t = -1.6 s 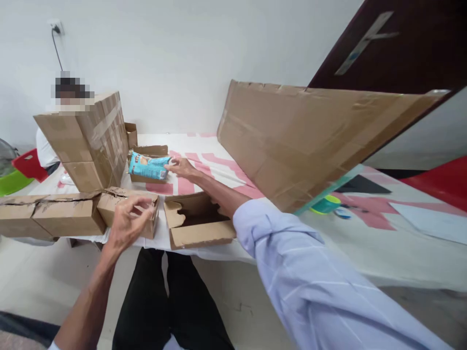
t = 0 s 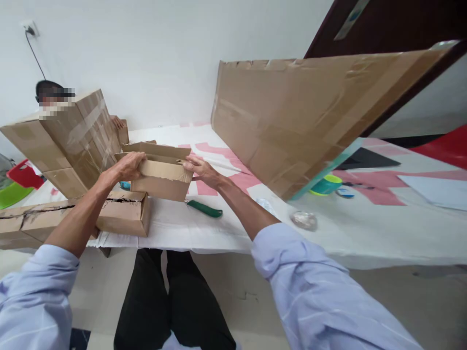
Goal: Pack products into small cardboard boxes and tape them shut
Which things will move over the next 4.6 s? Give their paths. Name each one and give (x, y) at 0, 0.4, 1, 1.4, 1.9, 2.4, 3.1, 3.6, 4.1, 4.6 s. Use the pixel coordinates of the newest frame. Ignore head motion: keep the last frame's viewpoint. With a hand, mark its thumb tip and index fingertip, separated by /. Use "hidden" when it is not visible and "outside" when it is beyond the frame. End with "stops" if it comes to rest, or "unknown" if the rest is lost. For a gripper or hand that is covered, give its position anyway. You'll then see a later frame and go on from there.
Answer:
small cardboard box: (159, 175) (146, 185) (144, 177) (141, 162) (137, 164) stops
small cardboard box: (123, 213) (123, 213) (123, 213) (123, 213) (123, 213) (138, 219) (160, 229) (157, 229) (160, 233) (173, 230)
left hand: (136, 174)/(144, 167) (139, 187)/(143, 183) (139, 175)/(143, 173) (141, 161)/(143, 158) (132, 174)/(130, 160) (112, 208)/(110, 196) (129, 240)/(130, 214) (119, 242)/(127, 212) (129, 273)/(122, 214) (153, 265)/(133, 216)
right hand: (182, 163)/(182, 157) (156, 177)/(158, 169) (167, 212)/(163, 199) (169, 220)/(164, 211) (159, 229)/(159, 205) (159, 236)/(162, 198) (183, 226)/(182, 228) (184, 237)/(179, 240) (187, 248)/(187, 249) (206, 246)/(205, 241)

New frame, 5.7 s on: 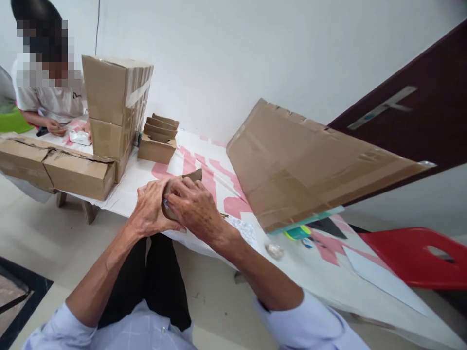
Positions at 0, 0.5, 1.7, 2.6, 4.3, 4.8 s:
small white sticker: hidden (167, 204) (167, 202) (251, 175) (260, 236) (257, 237)
left hand: (185, 232)/(176, 179) (184, 231)/(175, 179) (183, 231)/(179, 181) (159, 216)/(154, 175) unknown
right hand: (169, 199)/(168, 203) (169, 203)/(172, 208) (170, 202)/(167, 209) (257, 179)/(254, 186) (262, 237)/(257, 239) (259, 238)/(253, 241)

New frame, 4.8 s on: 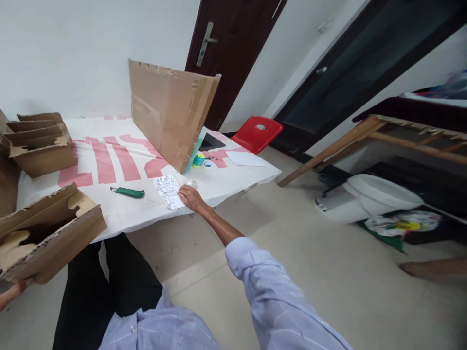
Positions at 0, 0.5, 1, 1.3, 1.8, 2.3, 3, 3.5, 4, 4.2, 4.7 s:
small cardboard box: hidden (39, 247) (31, 269) (33, 265) (31, 257) outside outside outside outside outside (74, 236)
red snack packet: hidden hidden (63, 249) (62, 250) (54, 237) (50, 218) (37, 203) (45, 209) (35, 183) (67, 143) (89, 183)
right hand: (179, 194)/(177, 198) (180, 190)/(176, 192) (84, 222)/(83, 226) (69, 248)/(65, 240) (67, 231)/(62, 235) (41, 214)/(46, 214) (61, 192)/(72, 196) (58, 207)/(67, 205) (51, 190)/(59, 186) (78, 157)/(82, 152) (92, 188)/(100, 186)

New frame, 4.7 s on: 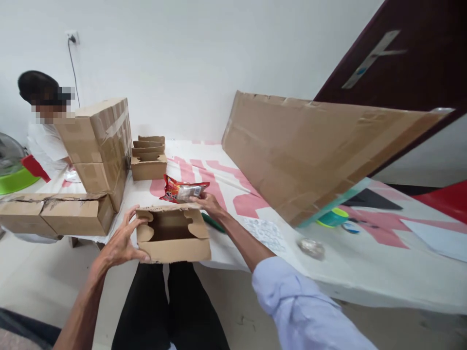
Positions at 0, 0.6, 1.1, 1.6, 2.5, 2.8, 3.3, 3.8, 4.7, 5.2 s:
small cardboard box: (171, 234) (171, 218) (155, 187) (156, 181) stops
small cardboard box: (79, 215) (79, 215) (79, 215) (79, 215) (107, 221) (156, 233) (168, 231) (179, 228) stops
red snack packet: (184, 192) (152, 182) hidden hidden hidden hidden hidden hidden hidden hidden
small white sticker: hidden hidden hidden hidden hidden hidden hidden (152, 234) (170, 229) (169, 226)
left hand: (151, 259)/(149, 222) (147, 246)/(145, 251) (166, 208)/(162, 205) (165, 203)/(162, 195) (123, 231)/(124, 212) (151, 231)/(144, 202) (145, 255)/(132, 211) (168, 262)/(151, 216) (187, 257)/(169, 212) (188, 257)/(171, 214)
right hand: (187, 197)/(191, 197) (176, 184)/(178, 186) (193, 199)/(192, 197) (191, 230)/(188, 227) (182, 236)/(180, 229) (190, 231)/(187, 226) (197, 230)/(196, 224) (216, 225)/(213, 220) (171, 231)/(169, 231) (171, 226)/(168, 230)

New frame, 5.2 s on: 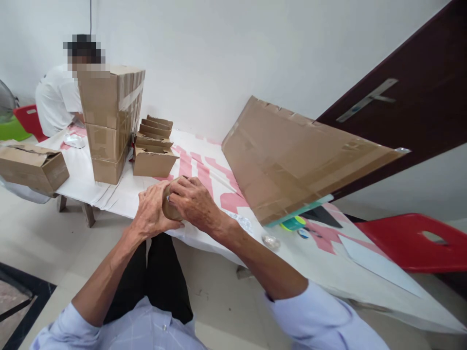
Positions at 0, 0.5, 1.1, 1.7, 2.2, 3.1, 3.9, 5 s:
small cardboard box: (175, 200) (183, 200) (149, 198) (155, 198) (149, 197) (156, 207) (155, 217) (164, 217)
small white sticker: (169, 197) (200, 178) (279, 235) (257, 233) (253, 235) hidden hidden hidden
left hand: (180, 224)/(174, 186) (175, 223)/(168, 183) (135, 217)/(126, 184) (143, 212)/(134, 179) (132, 211)/(124, 183) (136, 207)/(134, 191) (131, 196)/(135, 188) (152, 226)/(142, 186)
right hand: (171, 197)/(167, 200) (201, 176)/(200, 185) (277, 234)/(274, 241) (256, 233)/(254, 237) (252, 236)/(247, 240) (193, 201)/(185, 201) (171, 227)/(165, 225) (168, 218)/(166, 214)

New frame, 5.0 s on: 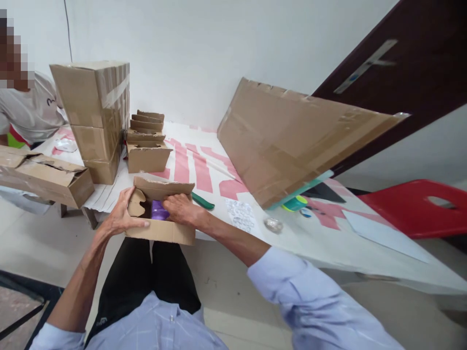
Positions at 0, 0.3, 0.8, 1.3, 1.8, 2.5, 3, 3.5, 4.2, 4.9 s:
small cardboard box: (161, 214) (161, 214) (162, 215) (170, 203) (170, 203) (170, 203) (170, 203) (172, 198) (169, 184) (152, 170)
purple tissue pack: (159, 210) (160, 211) (162, 208) (175, 182) (155, 153) (151, 163) (156, 141) (146, 155) (147, 162) (148, 154)
left hand: (149, 225)/(136, 185) (149, 225)/(137, 184) (150, 224)/(138, 184) (160, 198)/(147, 160) (151, 152)/(139, 146) (144, 157)/(141, 166) (153, 151)/(145, 132) (142, 165)/(135, 151) (142, 169)/(137, 163) (154, 185)/(149, 191)
right hand: (166, 214)/(164, 210) (165, 210)/(165, 211) (167, 203)/(167, 210) (180, 163)/(185, 170) (181, 149)/(169, 139) (164, 157)/(159, 160) (177, 144)/(170, 127) (173, 189)/(167, 182) (179, 174)/(171, 176) (172, 166)/(170, 156)

